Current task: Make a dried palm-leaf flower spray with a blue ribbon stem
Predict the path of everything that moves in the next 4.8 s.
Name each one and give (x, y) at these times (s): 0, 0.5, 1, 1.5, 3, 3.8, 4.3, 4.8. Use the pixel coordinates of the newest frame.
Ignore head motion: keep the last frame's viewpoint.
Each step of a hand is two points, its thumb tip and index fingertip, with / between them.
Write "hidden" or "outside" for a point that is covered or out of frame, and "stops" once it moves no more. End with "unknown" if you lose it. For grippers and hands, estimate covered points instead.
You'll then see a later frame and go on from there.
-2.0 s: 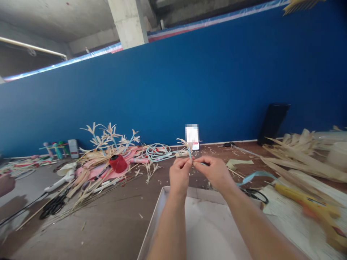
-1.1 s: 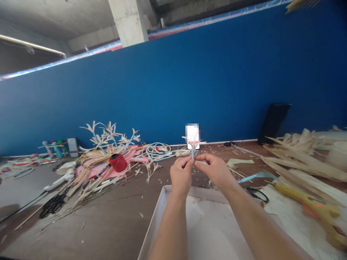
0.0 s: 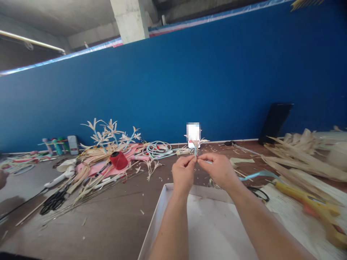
dried palm-leaf flower sprig with blue stem: (196, 150) (194, 150) (194, 151) (195, 154) (190, 155) (194, 153) stops
left hand: (195, 158)/(197, 154) (195, 157)/(195, 154) (196, 159)/(198, 156) (198, 161)/(197, 163) (197, 161)/(193, 165) (198, 159)/(199, 161) (197, 158)/(197, 161) (195, 158)/(194, 162)
right hand: (200, 160)/(196, 160) (199, 159)/(194, 159) (199, 162)/(197, 164) (200, 164)/(200, 169) stops

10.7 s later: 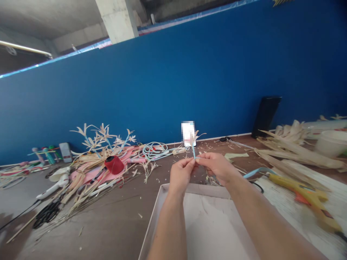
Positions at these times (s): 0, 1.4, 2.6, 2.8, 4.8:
left hand: (196, 160)/(197, 159) (193, 161)/(195, 161) (196, 160)/(197, 161) (197, 160)/(198, 159) (147, 161)/(148, 160)

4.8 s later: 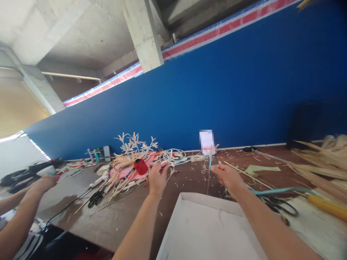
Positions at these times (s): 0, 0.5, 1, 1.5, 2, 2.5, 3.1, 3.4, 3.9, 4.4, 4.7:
left hand: (167, 166)/(167, 164) (205, 162)/(205, 160) (207, 170)/(209, 167) (207, 170)/(208, 168) (206, 170)/(209, 168) (205, 171)/(208, 169) (206, 170)/(207, 169) (207, 170)/(206, 168) stops

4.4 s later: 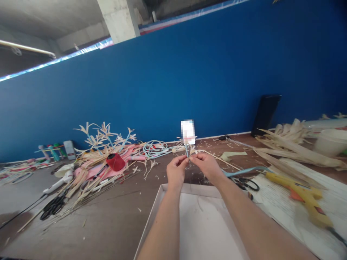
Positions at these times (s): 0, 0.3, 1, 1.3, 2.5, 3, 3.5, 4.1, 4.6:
left hand: (188, 159)/(187, 156) (189, 158)/(187, 155) (189, 158)/(188, 155) (189, 159)/(188, 154) (191, 162)/(192, 161) stops

